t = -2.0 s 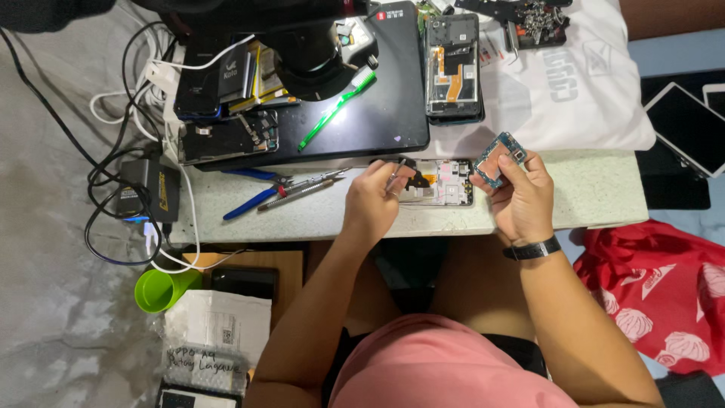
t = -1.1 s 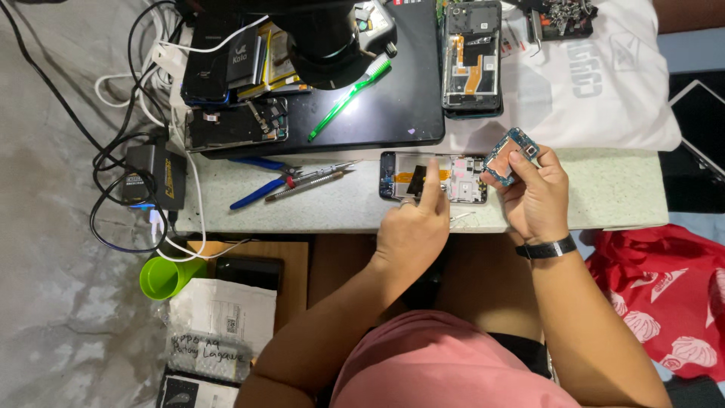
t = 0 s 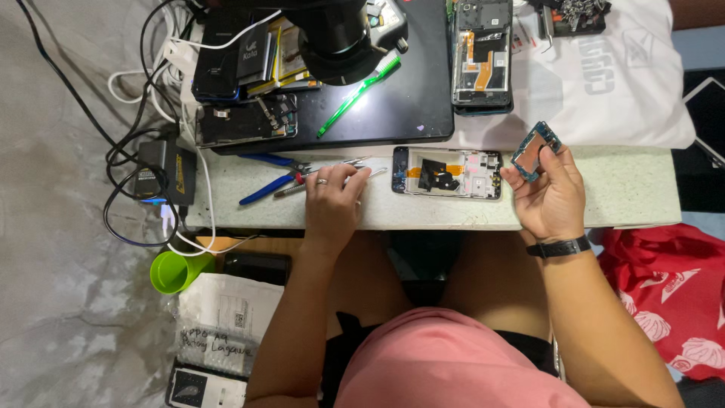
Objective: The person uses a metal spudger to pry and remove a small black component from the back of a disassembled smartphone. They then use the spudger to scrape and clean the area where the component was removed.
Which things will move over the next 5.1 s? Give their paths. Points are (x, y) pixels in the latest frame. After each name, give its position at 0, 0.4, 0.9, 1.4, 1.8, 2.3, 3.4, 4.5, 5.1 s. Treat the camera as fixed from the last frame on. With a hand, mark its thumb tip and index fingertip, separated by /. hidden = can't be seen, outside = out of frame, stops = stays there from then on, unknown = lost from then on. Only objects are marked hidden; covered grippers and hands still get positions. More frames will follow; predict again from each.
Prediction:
blue circuit board with copper shield: (534, 151) (529, 157) (550, 141) (529, 163) stops
small flat black component: (437, 177) (437, 177) (437, 177) (437, 177) (437, 177) (432, 165) (375, 155) (439, 179) hidden
thin metal spudger: (362, 181) (342, 193) (341, 184) stops
left hand: (362, 183)/(368, 169) (377, 187)/(379, 178) (385, 172)/(385, 163) (406, 183)/(405, 173) (442, 178)/(424, 172) (418, 172)/(407, 170) (366, 166)/(364, 175) (433, 189)/(432, 177) (388, 174)/(378, 141)
right hand: (546, 149)/(544, 143) (542, 154)/(538, 147) (554, 137)/(553, 129) (533, 159)/(548, 136) (518, 161)/(538, 141) (459, 173)/(471, 174) (465, 170)/(470, 173) (450, 188)/(454, 169) (414, 183)/(413, 173)

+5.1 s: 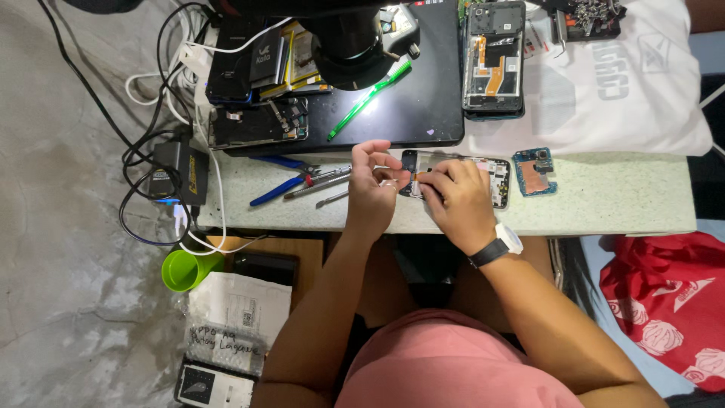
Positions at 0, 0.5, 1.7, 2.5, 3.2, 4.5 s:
left hand: (395, 179)/(386, 146) (396, 165)/(389, 129) (394, 173)/(388, 145) (398, 195)/(404, 168) (400, 198)/(398, 164) (286, 191)/(285, 183)
right hand: (421, 188)/(420, 178) (421, 190)/(418, 184) (411, 178)/(419, 178) (412, 178)/(422, 178) (409, 184)/(418, 181) (441, 214)/(436, 207)

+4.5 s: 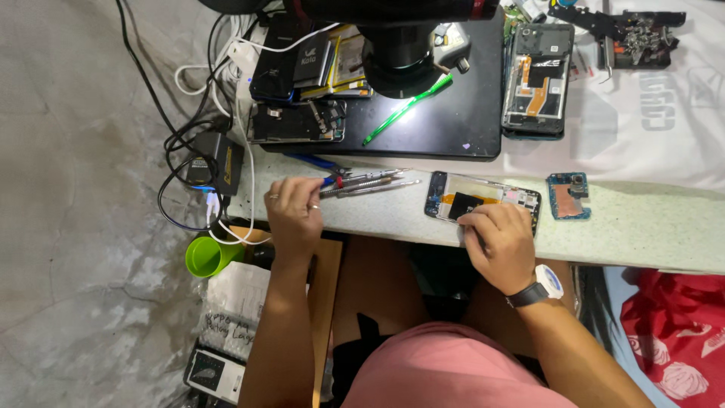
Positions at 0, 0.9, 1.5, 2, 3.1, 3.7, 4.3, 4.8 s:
thin metal spudger: (383, 188) (399, 195) (393, 184) (409, 186) (406, 184) (397, 184) (405, 210) (413, 234)
left hand: (318, 191)/(318, 183) (393, 193)/(394, 189) (378, 176)/(361, 156) (387, 176)/(372, 166) (390, 173)/(374, 167) (378, 176)/(364, 169) (421, 232)/(424, 219) (422, 226)/(425, 216)
right hand: (468, 229)/(464, 221) (465, 225)/(462, 218) (461, 228)/(447, 203) stops

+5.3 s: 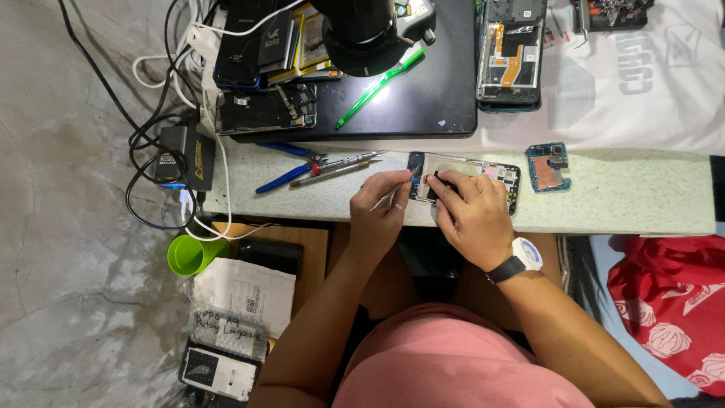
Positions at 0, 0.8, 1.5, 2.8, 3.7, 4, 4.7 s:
disassembled smartphone frame: (462, 181) (462, 181) (462, 186) (519, 181) (512, 178) stops
small flat black component: (445, 187) (446, 187) (445, 194) (502, 192) (496, 190) stops
thin metal spudger: (389, 195) (367, 181) (350, 171) (349, 172) (349, 172) (349, 172) (359, 181)
left hand: (409, 184)/(406, 174) (371, 183)/(374, 174) (347, 179)/(351, 172) (430, 191)/(440, 183) (295, 175)/(294, 166) (328, 188)/(327, 178) (328, 185)/(330, 187)
right hand: (440, 203)/(430, 179) (433, 205)/(431, 179) (437, 212)/(430, 190) (490, 208)/(487, 186) (485, 204)/(482, 182) stops

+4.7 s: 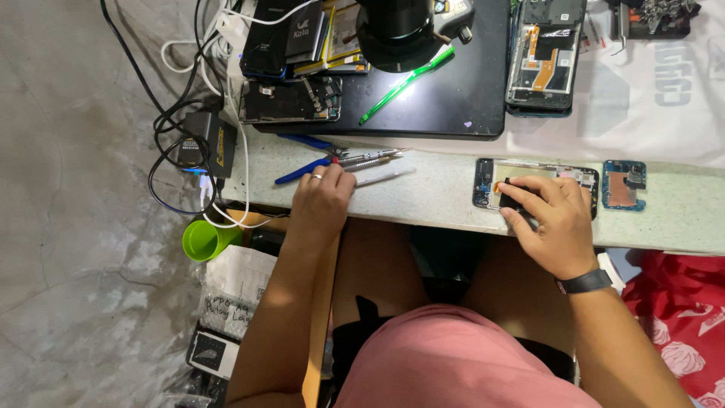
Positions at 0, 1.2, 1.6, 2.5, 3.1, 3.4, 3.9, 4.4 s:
disassembled smartphone frame: (536, 187) (516, 197) (522, 202) stops
small flat black component: (515, 197) (497, 209) stops
thin metal spudger: (377, 180) (421, 200) (454, 205) (478, 221) (479, 213) (483, 214) (483, 221) (469, 203)
left hand: (345, 182)/(347, 184) (444, 196)/(442, 189) (474, 193)/(470, 185) (483, 210)/(483, 198) (487, 198)/(493, 183) (487, 196)/(491, 182) (486, 195)/(487, 196) (481, 191)/(487, 181)
right hand: (504, 211)/(502, 189) (480, 218)/(485, 193) (481, 217)/(492, 192) (484, 220)/(491, 192) (483, 221)/(492, 194) (481, 220)/(493, 192) (482, 219)/(494, 195) (477, 215)/(490, 191)

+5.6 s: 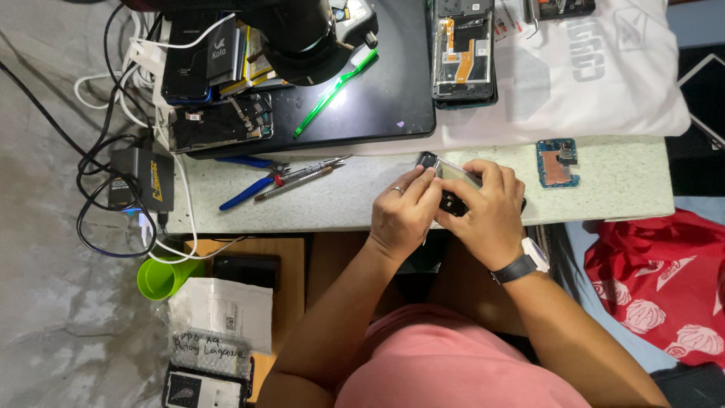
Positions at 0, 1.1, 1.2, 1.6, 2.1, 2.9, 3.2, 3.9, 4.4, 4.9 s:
thin metal spudger: (429, 206) (374, 183) (375, 183) (394, 194) (402, 198) (400, 195) (381, 166) (390, 144) (395, 137) (388, 137)
left hand: (433, 190)/(435, 179) (404, 170)/(396, 167) (405, 174)/(398, 170) (426, 183)/(418, 175) (430, 183)/(421, 176) (426, 180)/(417, 176) (395, 156)/(394, 162) (416, 144)/(408, 150) (416, 135)/(405, 145) (411, 134)/(402, 141)

